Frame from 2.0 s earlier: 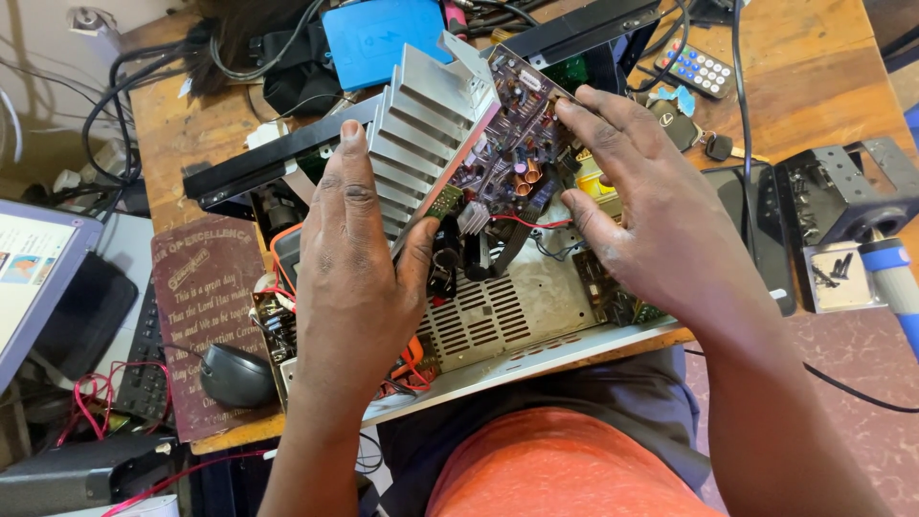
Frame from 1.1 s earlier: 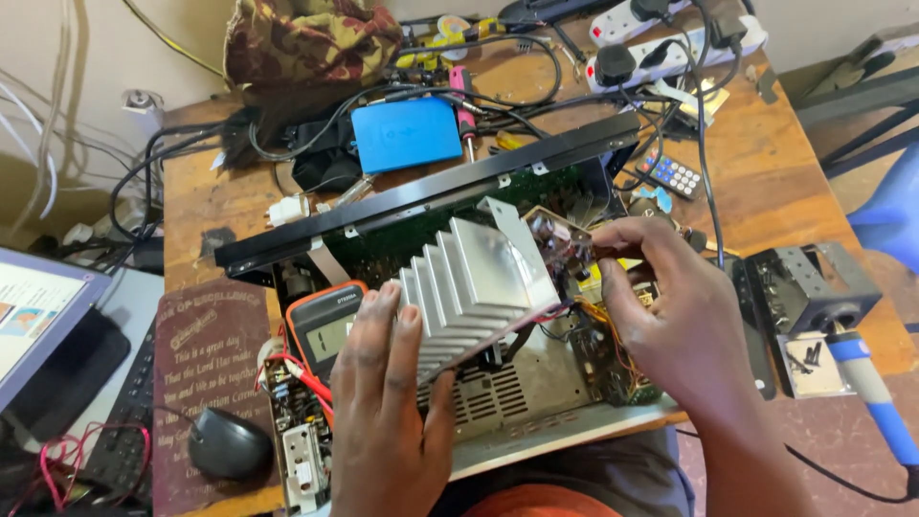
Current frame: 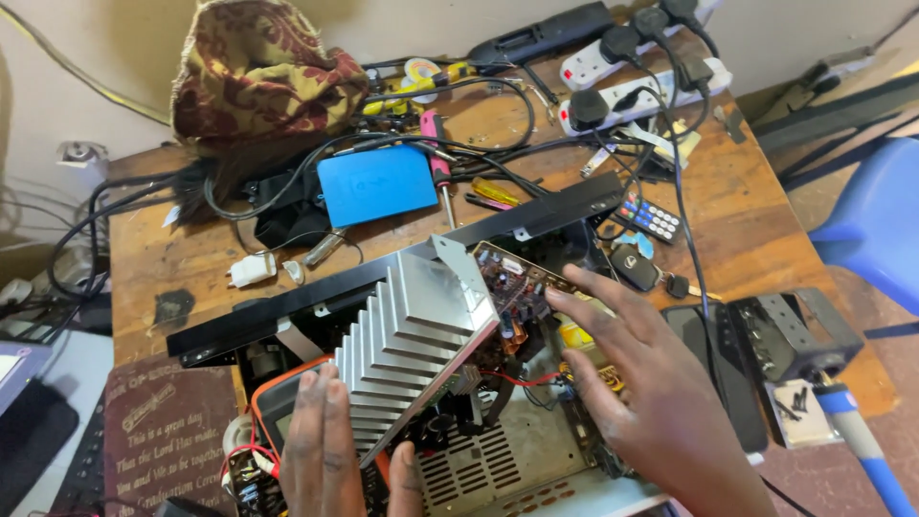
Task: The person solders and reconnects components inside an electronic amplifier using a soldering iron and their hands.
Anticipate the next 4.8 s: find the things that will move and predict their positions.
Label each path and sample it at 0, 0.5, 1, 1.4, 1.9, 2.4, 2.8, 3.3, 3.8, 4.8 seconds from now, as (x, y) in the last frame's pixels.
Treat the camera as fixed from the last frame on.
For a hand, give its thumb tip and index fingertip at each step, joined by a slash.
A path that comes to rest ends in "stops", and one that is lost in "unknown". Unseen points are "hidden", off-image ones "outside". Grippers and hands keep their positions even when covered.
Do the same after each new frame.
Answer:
amplifier circuit board with finned aluminium heatsink: (448, 342) (457, 320) (469, 310) (464, 313) (467, 298) (447, 289) (407, 275) stops
left hand: (405, 435)/(334, 382) (411, 430)/(381, 374) (419, 425)/(394, 361) (415, 416)/(394, 368) (410, 425)/(381, 352) (401, 430)/(373, 360) (307, 460)/(303, 422) (106, 239)/(108, 241) (119, 235)/(127, 200) (152, 225)/(148, 236)
right hand: (573, 357)/(550, 294) (582, 322)/(565, 302) (594, 341)/(571, 324) (625, 353)/(605, 332) (573, 339)/(545, 322) (563, 336)/(527, 314) (491, 405)/(442, 389) (380, 426)/(343, 424) (374, 400)/(338, 398) (377, 395)/(341, 387)

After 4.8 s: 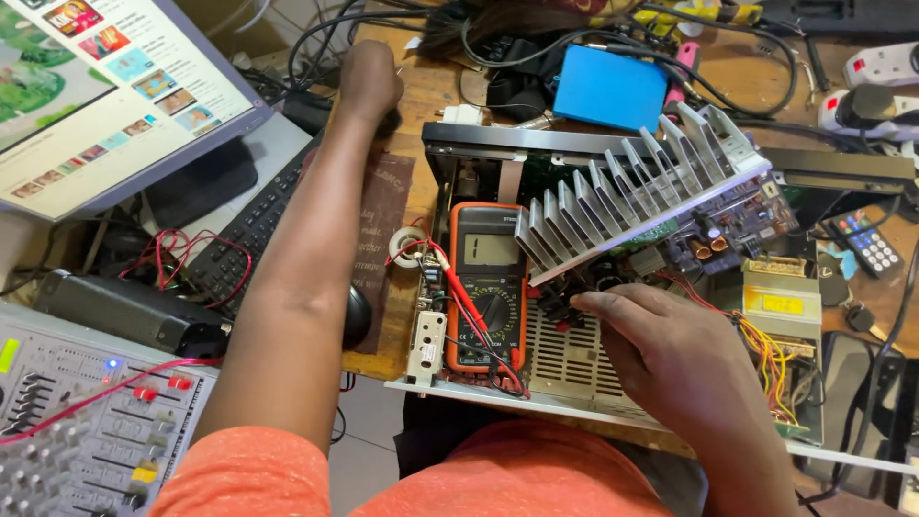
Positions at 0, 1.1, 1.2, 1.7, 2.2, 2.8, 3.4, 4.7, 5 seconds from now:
amplifier circuit board with finned aluminium heatsink: (653, 215) (653, 215) (653, 215) (676, 203) (671, 210) (672, 208) (675, 209) (681, 211) (682, 210)
left hand: (387, 76)/(384, 85) (767, 215)/(748, 232) (782, 176)/(768, 182) (798, 125)/(805, 129) (809, 125)/(819, 135) (801, 124)/(813, 132) (808, 126)/(816, 133) (815, 125)/(827, 134) (813, 125)/(829, 135)
right hand: (611, 323)/(577, 299) (857, 340)/(847, 250) outside/(900, 281) (848, 151)/(859, 149) (832, 145)/(854, 152) (834, 147)/(856, 155) (833, 155)/(858, 161) (863, 169)/(866, 167) (840, 150)/(861, 149)

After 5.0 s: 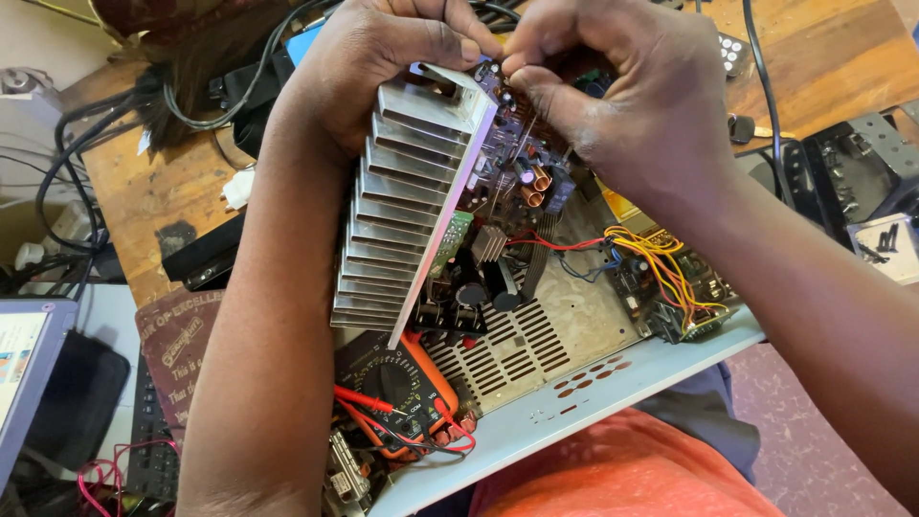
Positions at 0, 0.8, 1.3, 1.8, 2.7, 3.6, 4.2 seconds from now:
right hand: (513, 70)/(520, 67) (529, 63)/(535, 70) (537, 70)/(530, 76) (536, 73)/(527, 77) (518, 103)/(550, 107) (547, 72)/(548, 81) (546, 86)/(549, 90)

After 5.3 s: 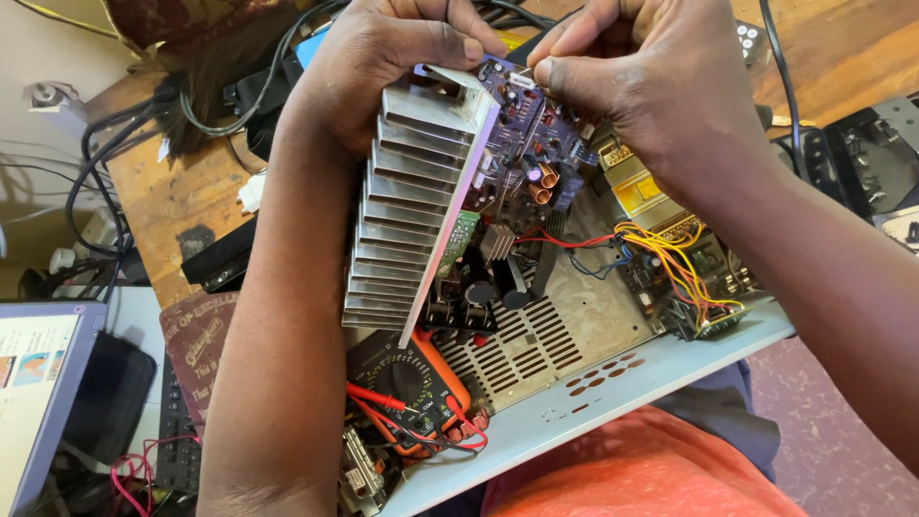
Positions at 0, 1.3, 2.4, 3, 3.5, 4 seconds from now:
right hand: (539, 75)/(551, 75) (533, 70)/(554, 68) (533, 75)/(549, 65) (539, 71)/(547, 68) (542, 68)/(549, 68) (555, 89)/(550, 77)

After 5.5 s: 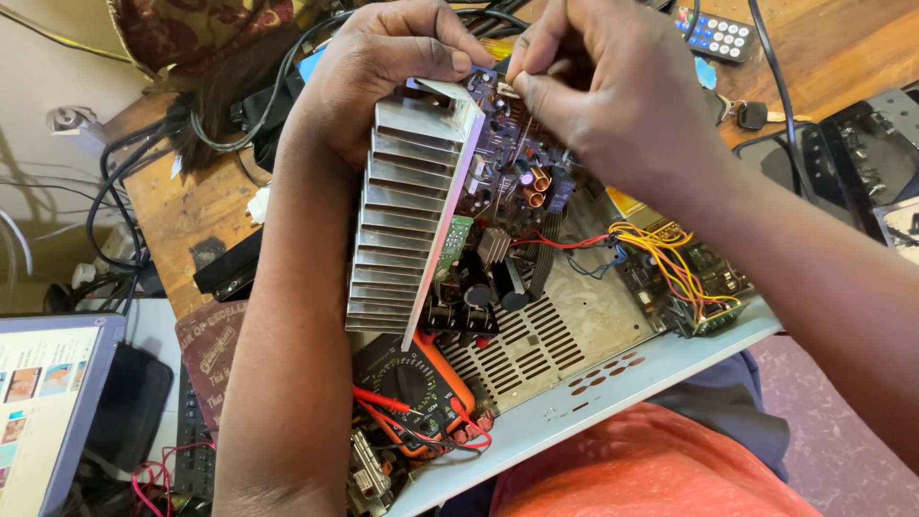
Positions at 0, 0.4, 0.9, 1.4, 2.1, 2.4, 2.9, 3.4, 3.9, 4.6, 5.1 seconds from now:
right hand: (522, 81)/(535, 73) (528, 76)/(541, 71) (535, 79)/(544, 75) (545, 82)/(545, 79) (541, 83)/(545, 80) (547, 87)/(543, 85) (535, 84)/(542, 82) (542, 78)/(546, 78) (550, 94)/(551, 86) (539, 91)/(542, 84) (530, 87)/(548, 73)

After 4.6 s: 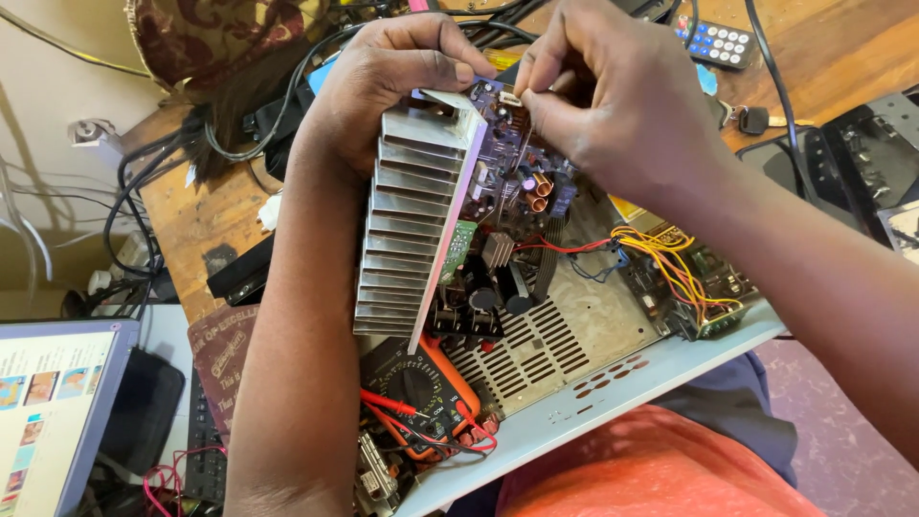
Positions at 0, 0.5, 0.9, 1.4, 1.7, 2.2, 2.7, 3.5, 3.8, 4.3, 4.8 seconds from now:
right hand: (537, 97)/(539, 90) (528, 93)/(545, 79) (545, 91)/(545, 90) (545, 97)/(547, 94) (540, 94)/(547, 92) (524, 100)/(545, 86) (537, 94)/(543, 92) (534, 99)/(540, 98) stops

